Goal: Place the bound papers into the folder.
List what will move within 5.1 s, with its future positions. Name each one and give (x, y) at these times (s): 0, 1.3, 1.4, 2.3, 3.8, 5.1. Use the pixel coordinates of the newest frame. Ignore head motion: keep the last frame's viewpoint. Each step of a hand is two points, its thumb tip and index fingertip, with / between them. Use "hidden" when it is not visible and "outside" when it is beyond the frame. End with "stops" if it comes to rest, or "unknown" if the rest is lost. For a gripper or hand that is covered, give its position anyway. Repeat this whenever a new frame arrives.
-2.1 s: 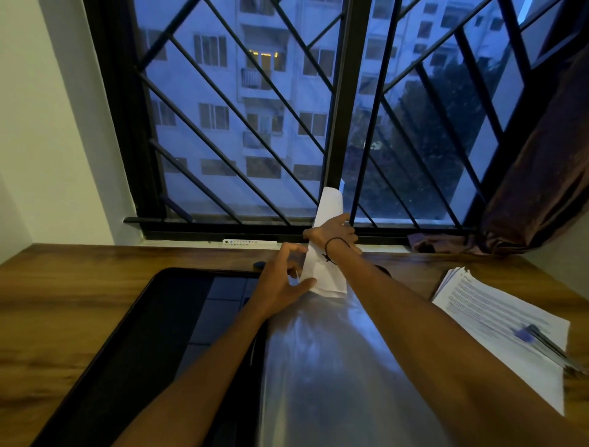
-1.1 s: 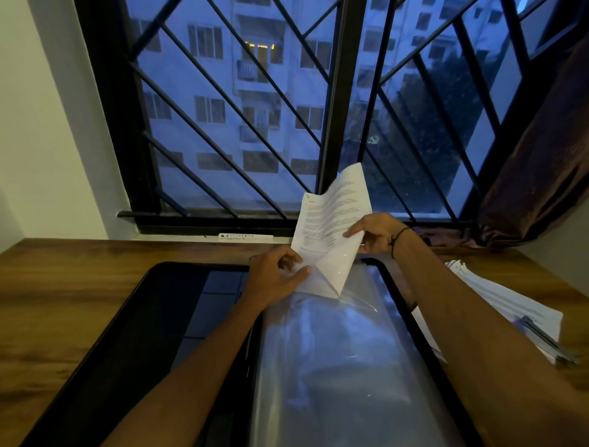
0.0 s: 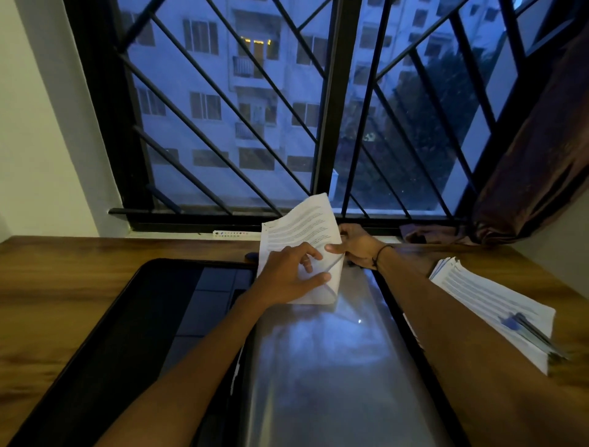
bound printed papers: (302, 249) (317, 271) (316, 270) (316, 289) (321, 312) (322, 325)
left hand: (328, 275)/(319, 259) (284, 241)/(279, 230) (277, 248)/(273, 236) (276, 244)/(262, 223) (277, 251)/(280, 249) (299, 249)/(309, 254)
right hand: (323, 253)/(327, 243) (334, 258)/(337, 255) (335, 257)/(346, 240) (335, 249)/(332, 227) (344, 254)/(345, 240) (354, 272)/(347, 250)

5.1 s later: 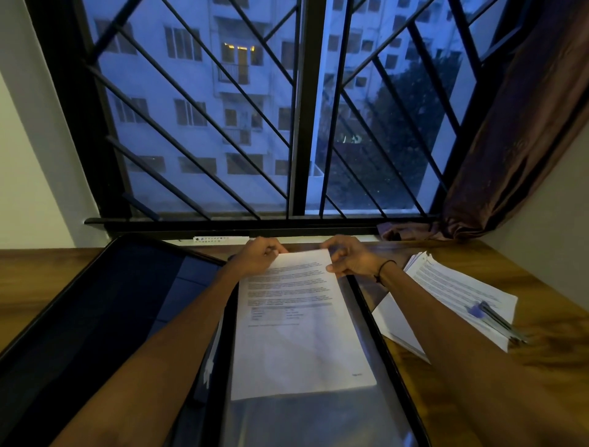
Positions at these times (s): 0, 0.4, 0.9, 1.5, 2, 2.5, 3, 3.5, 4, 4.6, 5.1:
bound printed papers: (296, 323) (297, 336) (303, 357) (303, 368) (239, 366) (80, 446) (230, 341) stops
bound printed papers: (456, 300) (456, 300) (456, 300) (456, 300) (456, 300) (456, 300) (456, 300) (456, 300) (438, 327) (444, 319) (436, 282)
clear plastic folder sleeve: (308, 350) (306, 351) (309, 355) (311, 361) (239, 357) (88, 427) (230, 334) stops
left hand: (276, 250)/(286, 255) (287, 255)/(287, 266) (301, 271)/(294, 271) (287, 260)/(287, 253) (205, 214)/(231, 236) (117, 296)/(113, 243) (232, 268)/(243, 271) (325, 272)/(330, 275) (406, 290)/(392, 283) (413, 300)/(393, 288) (398, 262)/(387, 264)
right hand: (329, 271)/(323, 249) (328, 264)/(326, 260) (325, 265)/(326, 262) (336, 244)/(317, 279) (287, 238)/(246, 278) (177, 359)/(163, 314) (237, 300)/(229, 300) (346, 281)/(336, 281) (430, 285)/(429, 277) (469, 312)/(479, 287) (478, 295)/(490, 282)

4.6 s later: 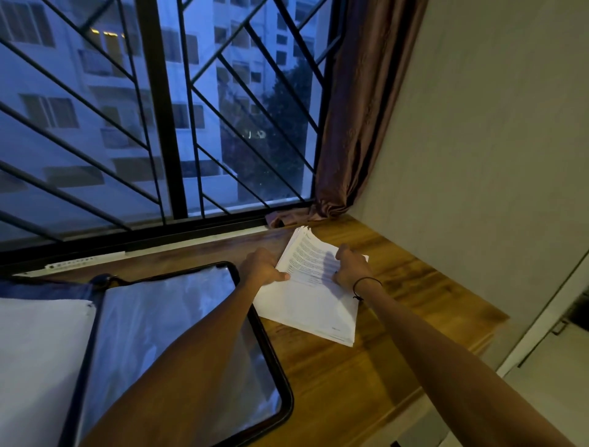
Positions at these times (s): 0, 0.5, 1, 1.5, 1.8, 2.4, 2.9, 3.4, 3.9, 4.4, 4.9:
bound printed papers: (311, 288) (300, 258) (291, 265) (277, 255) (253, 245) (157, 259) (128, 244) (165, 236) (206, 228) (209, 210) (206, 200)
clear plastic folder sleeve: (175, 350) (175, 350) (175, 350) (175, 350) (175, 350) (175, 350) (175, 350) (175, 350) (180, 363) stops
left hand: (290, 277)/(275, 271) (273, 247)/(266, 251) (264, 264)/(262, 259) (253, 252)/(250, 244) (225, 246)/(219, 237) (170, 234)/(189, 250) (144, 248)/(147, 242) (135, 234)/(150, 254) (165, 293)/(157, 290) (165, 289)/(158, 278) (154, 281)/(149, 281)
right hand: (335, 277)/(341, 254) (338, 261)/(346, 249) (326, 269)/(338, 250) (321, 274)/(333, 256) (291, 248)/(303, 250) (203, 221)/(184, 251) (167, 238)/(172, 243) (182, 232)/(186, 227) (219, 223)/(225, 222) (220, 209)/(225, 206) (216, 201)/(224, 198)

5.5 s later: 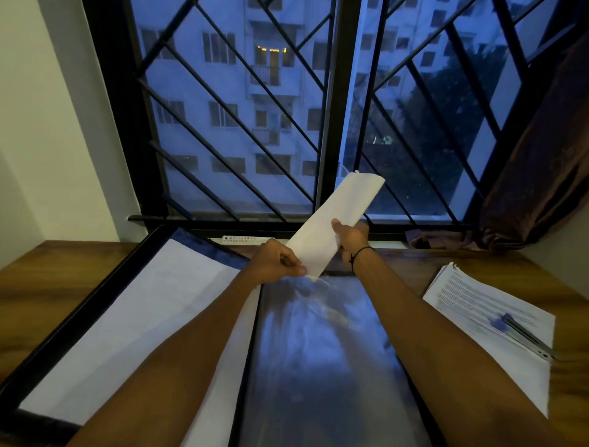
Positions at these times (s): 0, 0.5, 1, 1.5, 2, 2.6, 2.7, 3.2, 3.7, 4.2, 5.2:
bound printed papers: (333, 226) (328, 237) (316, 268) (323, 268) (313, 282) (314, 286) (313, 286) (311, 289) (311, 281) (315, 289) (315, 349)
left hand: (303, 274)/(298, 268) (302, 267)/(298, 264) (304, 250)/(303, 244) (294, 228)/(304, 229) (287, 237)/(279, 229) (279, 253)/(268, 239) (275, 248)/(268, 236) (292, 251)/(265, 237) (289, 256)/(278, 244) (296, 247)/(289, 247) (308, 251)/(290, 273)
right hand: (330, 223)/(338, 224) (326, 235)/(333, 232) (313, 254)/(320, 258) (299, 236)/(322, 237) (315, 240)/(321, 246) (336, 268)/(336, 262) (335, 268)/(337, 262) (343, 272)/(342, 264) (344, 268)/(344, 266) (342, 260)/(352, 234) (340, 267)/(349, 274)

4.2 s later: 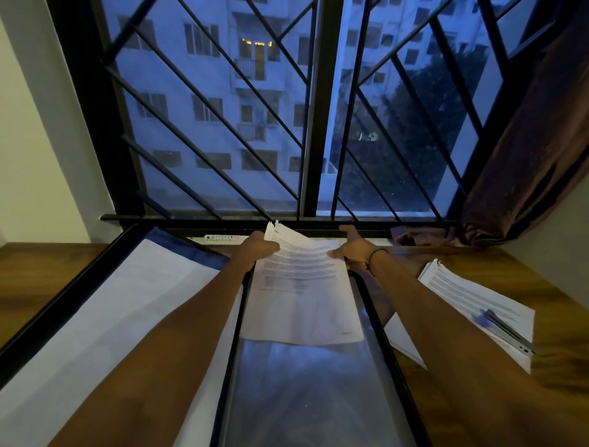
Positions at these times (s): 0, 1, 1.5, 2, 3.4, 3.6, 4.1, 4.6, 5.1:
bound printed papers: (301, 288) (301, 351) (303, 361) (294, 348) (207, 325) stops
bound printed papers: (477, 311) (477, 311) (477, 311) (477, 311) (477, 311) (477, 311) (454, 337) (450, 334) (451, 312)
clear plastic folder sleeve: (310, 358) (308, 358) (312, 363) (296, 349) (209, 322) stops
left hand: (281, 246)/(273, 246) (293, 251)/(274, 273) (293, 264)/(273, 270) (279, 235)/(266, 257) (299, 274)/(295, 275) (343, 278)/(345, 282) (421, 296)/(408, 292) (425, 297)/(410, 288) (410, 272)/(401, 272)
right hand: (328, 258)/(338, 232) (325, 267)/(334, 273) (332, 283)/(333, 279) (333, 238)/(295, 279) (324, 279)/(314, 278) (370, 286)/(360, 284) (478, 316)/(489, 297) (470, 326)/(494, 297) (481, 319)/(495, 316)

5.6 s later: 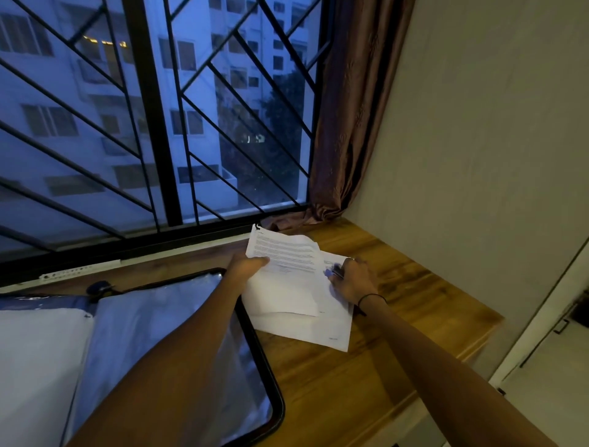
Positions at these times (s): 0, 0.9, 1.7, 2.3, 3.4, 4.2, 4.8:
bound printed papers: (283, 272) (277, 245) (174, 220) (115, 228) (104, 238) (197, 225) (205, 211)
left hand: (267, 261)/(262, 258) (251, 243)/(249, 232) (179, 229)/(170, 213) (146, 205)/(151, 209) (112, 219)/(130, 226) (157, 318)/(144, 306) (159, 277)/(144, 286)
right hand: (329, 271)/(342, 268) (328, 251)/(341, 251) (201, 241)/(207, 226) (158, 220)/(156, 232) (142, 239)/(141, 245) (216, 221)/(227, 215) (222, 210)/(233, 204)

